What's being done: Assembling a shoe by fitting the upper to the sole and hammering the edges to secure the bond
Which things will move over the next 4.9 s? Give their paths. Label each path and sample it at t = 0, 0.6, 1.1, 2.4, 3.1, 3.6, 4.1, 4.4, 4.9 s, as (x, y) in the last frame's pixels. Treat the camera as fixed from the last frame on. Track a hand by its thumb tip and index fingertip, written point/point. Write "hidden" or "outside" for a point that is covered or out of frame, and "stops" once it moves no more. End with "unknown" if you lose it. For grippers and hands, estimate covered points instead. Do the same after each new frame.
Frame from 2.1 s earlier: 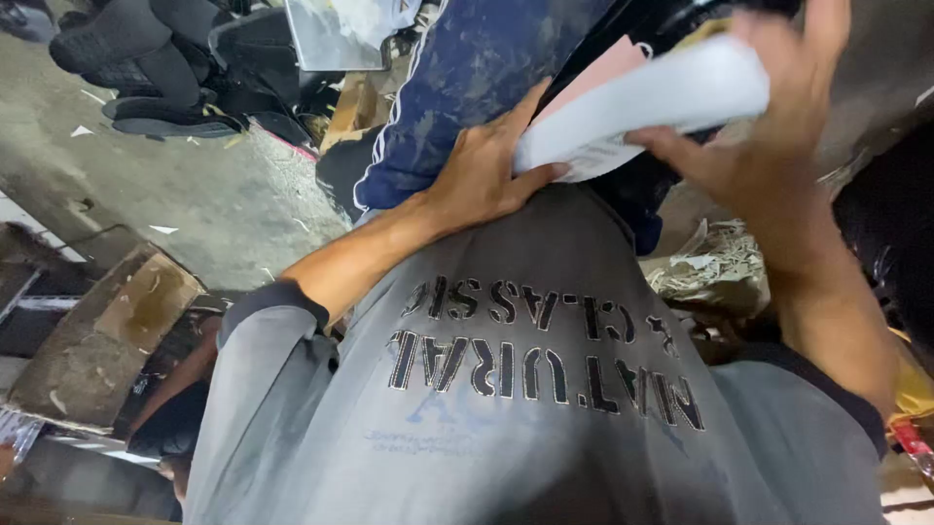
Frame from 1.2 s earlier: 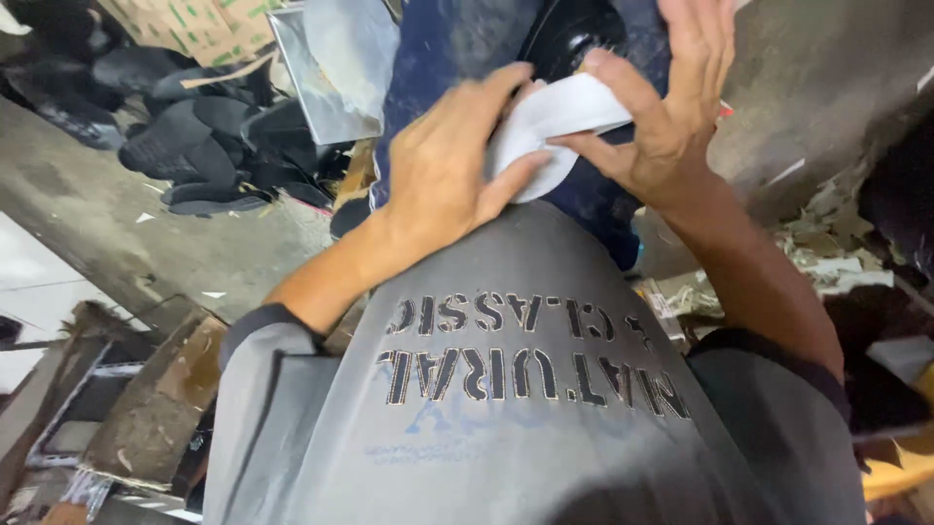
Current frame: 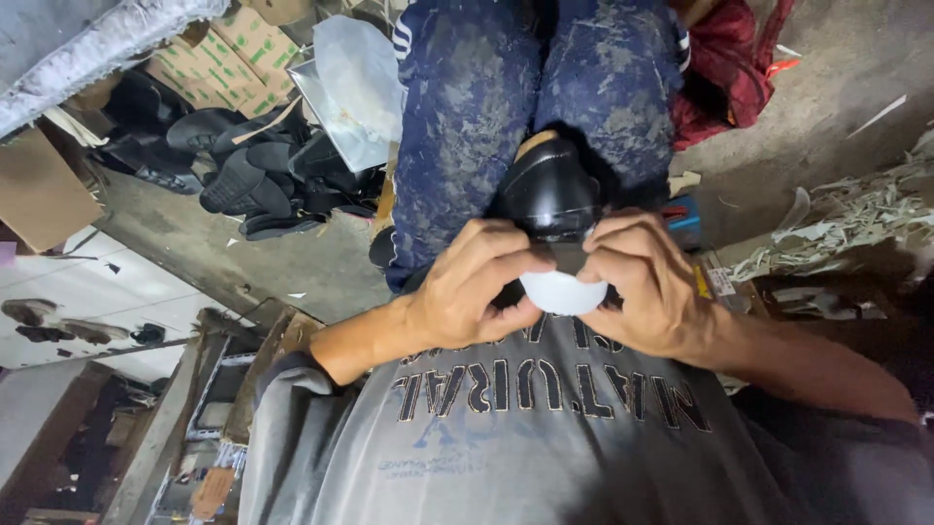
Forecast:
black slip-on shoe with white sole: (558, 226) (571, 189) (579, 174) (514, 379) (497, 211) (510, 207) (526, 213) (529, 215) (523, 203)
pink separator strip: hidden hidden hidden hidden (510, 219) (517, 222) (555, 226) (551, 234) (534, 231)
left hand: (539, 301)/(545, 259) (563, 246)/(548, 203) (570, 233)/(549, 182) (516, 423)/(492, 341) (465, 223)/(424, 172) (466, 247)/(418, 187) (499, 258)/(471, 201) (509, 269)/(498, 194) (510, 241)/(496, 195)
right hand: (558, 278)/(590, 264) (583, 230)/(604, 192) (581, 225)/(608, 173) (516, 370)/(554, 337) (500, 268)/(519, 193) (611, 227)/(685, 155) (627, 212)/(659, 152) (562, 269)/(598, 191) (580, 231)/(590, 211)

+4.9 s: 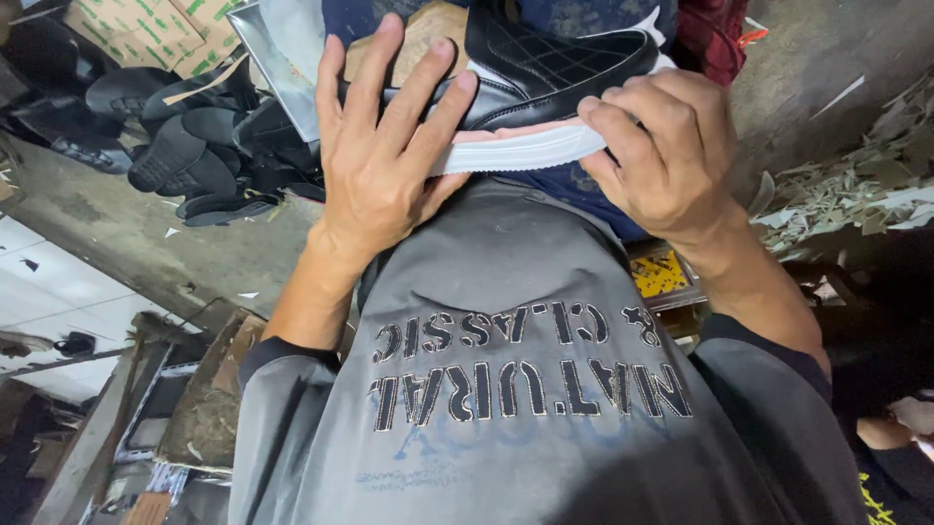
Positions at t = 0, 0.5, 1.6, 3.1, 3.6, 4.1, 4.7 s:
black slip-on shoe with white sole: (504, 90) (507, 90) (458, 123) (508, 111) (497, 120) (502, 128) (506, 122)
left hand: (487, 146)/(469, 78) (484, 158)/(473, 83) (473, 168)/(384, 78) (500, 162)/(480, 62) (502, 161)/(477, 66) (523, 183)/(481, 76) (509, 195)/(474, 79)
right hand: (576, 127)/(588, 101) (584, 126)/(608, 123) (503, 92)/(514, 107) unknown

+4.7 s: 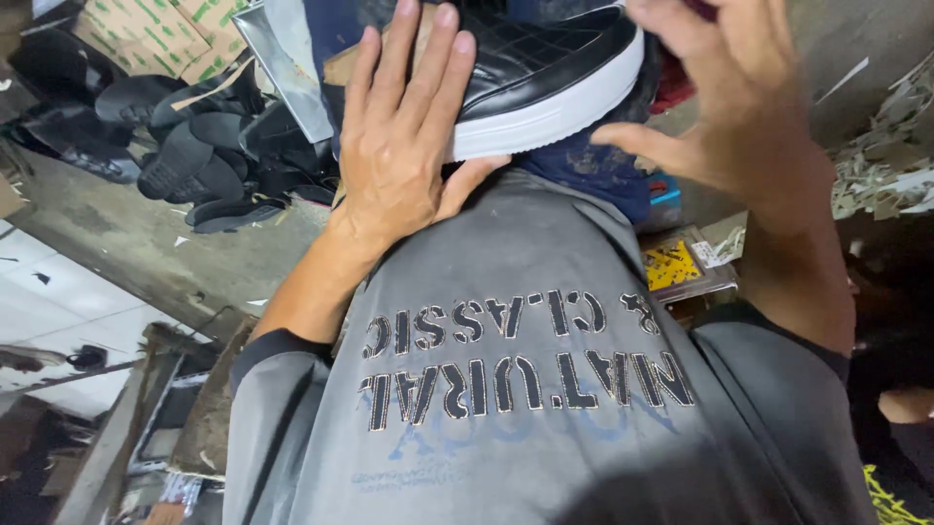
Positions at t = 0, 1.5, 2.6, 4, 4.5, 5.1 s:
black slip-on shoe with white sole: (504, 85) (521, 85) (447, 113) (489, 104) (506, 162) (379, 123)
pink separator strip: hidden hidden hidden hidden (585, 215) (395, 125)
left hand: (509, 162)/(469, 41) (508, 163)/(461, 43) (444, 158)/(382, 74) (434, 156)/(376, 76) (514, 236)/(463, 150) (363, 198)/(293, 154)
right hand: (583, 137)/(631, 10) (583, 119)/outside (493, 129)/(509, 114) unknown

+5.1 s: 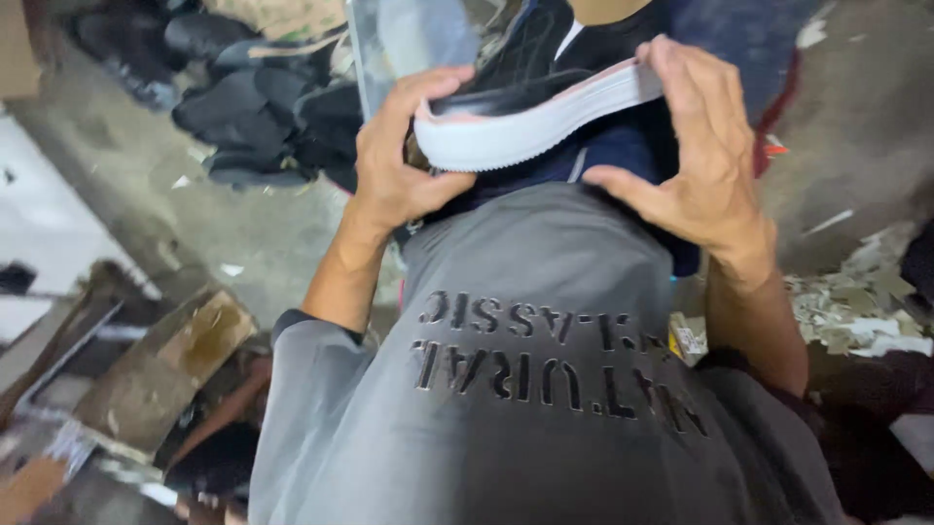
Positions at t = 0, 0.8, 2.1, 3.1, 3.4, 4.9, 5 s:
black slip-on shoe with white sole: (547, 88) (546, 77) (554, 111) (531, 106) (546, 101) (567, 67) (569, 70)
pink separator strip: (562, 93) (525, 131) (485, 148) (529, 124) (531, 111) (546, 91) (549, 93)
left hand: (484, 158)/(458, 88) (505, 166)/(471, 102) (492, 184)/(478, 116) (463, 188)/(450, 115) (459, 181)/(446, 106) (473, 161)/(448, 82) (476, 163)/(451, 85)
right hand: (580, 173)/(661, 51) (504, 180)/(537, 115) (486, 186)/(543, 39) (562, 140)/(616, 62) (693, 84)/(734, 60) (622, 97)/(652, 50) (623, 91)/(653, 59)

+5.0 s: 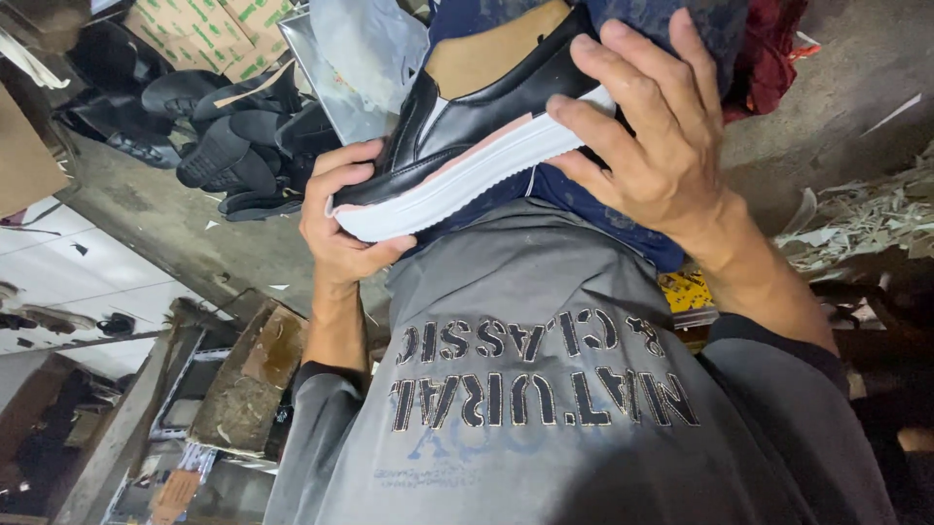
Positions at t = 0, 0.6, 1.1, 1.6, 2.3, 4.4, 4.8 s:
black slip-on shoe with white sole: (474, 131) (482, 143) (493, 136) (502, 140) (490, 154) (462, 182) (481, 189)
pink separator strip: (460, 160) (467, 154) (482, 154) (493, 163) (464, 173) (742, 111) hidden
left hand: (410, 238)/(367, 171) (401, 242)/(367, 167) (423, 227)/(387, 172) (424, 231)/(395, 179) (419, 249)/(374, 191) (341, 93)/(384, 98) (332, 132)/(369, 123)
right hand: (532, 145)/(558, 102) (528, 175)/(567, 9) (573, 154)/(613, 75) (572, 153)/(613, 120) (553, 179)/(588, 18) (915, 89)/(908, 70) unknown

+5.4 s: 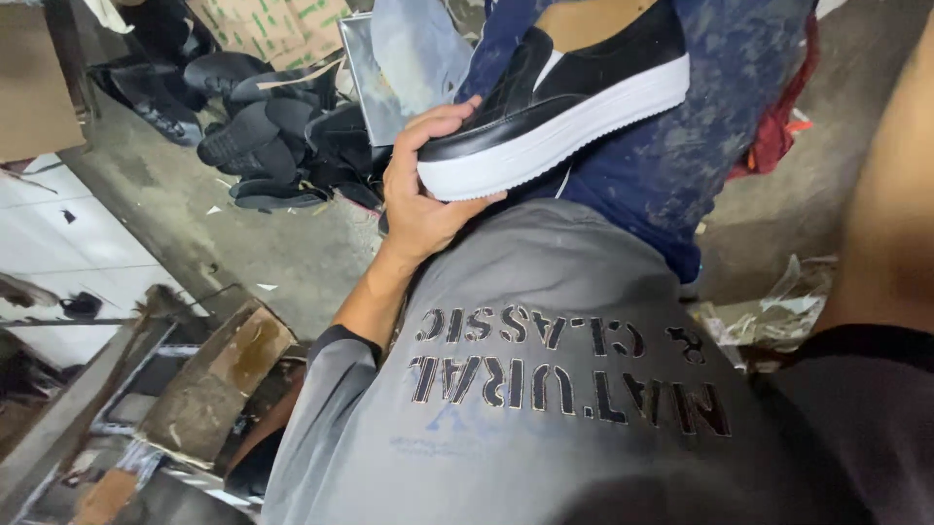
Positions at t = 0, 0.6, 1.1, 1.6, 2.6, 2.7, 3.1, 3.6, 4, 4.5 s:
black slip-on shoe with white sole: (555, 105) (558, 111) (563, 123) (568, 130) (555, 129) (556, 131) (558, 126) (554, 120) (555, 114) (561, 98)
left hand: (508, 194)/(456, 126) (501, 193)/(468, 135) (512, 198)/(478, 145) (508, 215)/(485, 157) (501, 211)/(490, 159) (498, 210)/(489, 159) (493, 215)/(479, 159) (489, 191)/(463, 154) (469, 172)/(452, 135) (455, 156)/(442, 118)

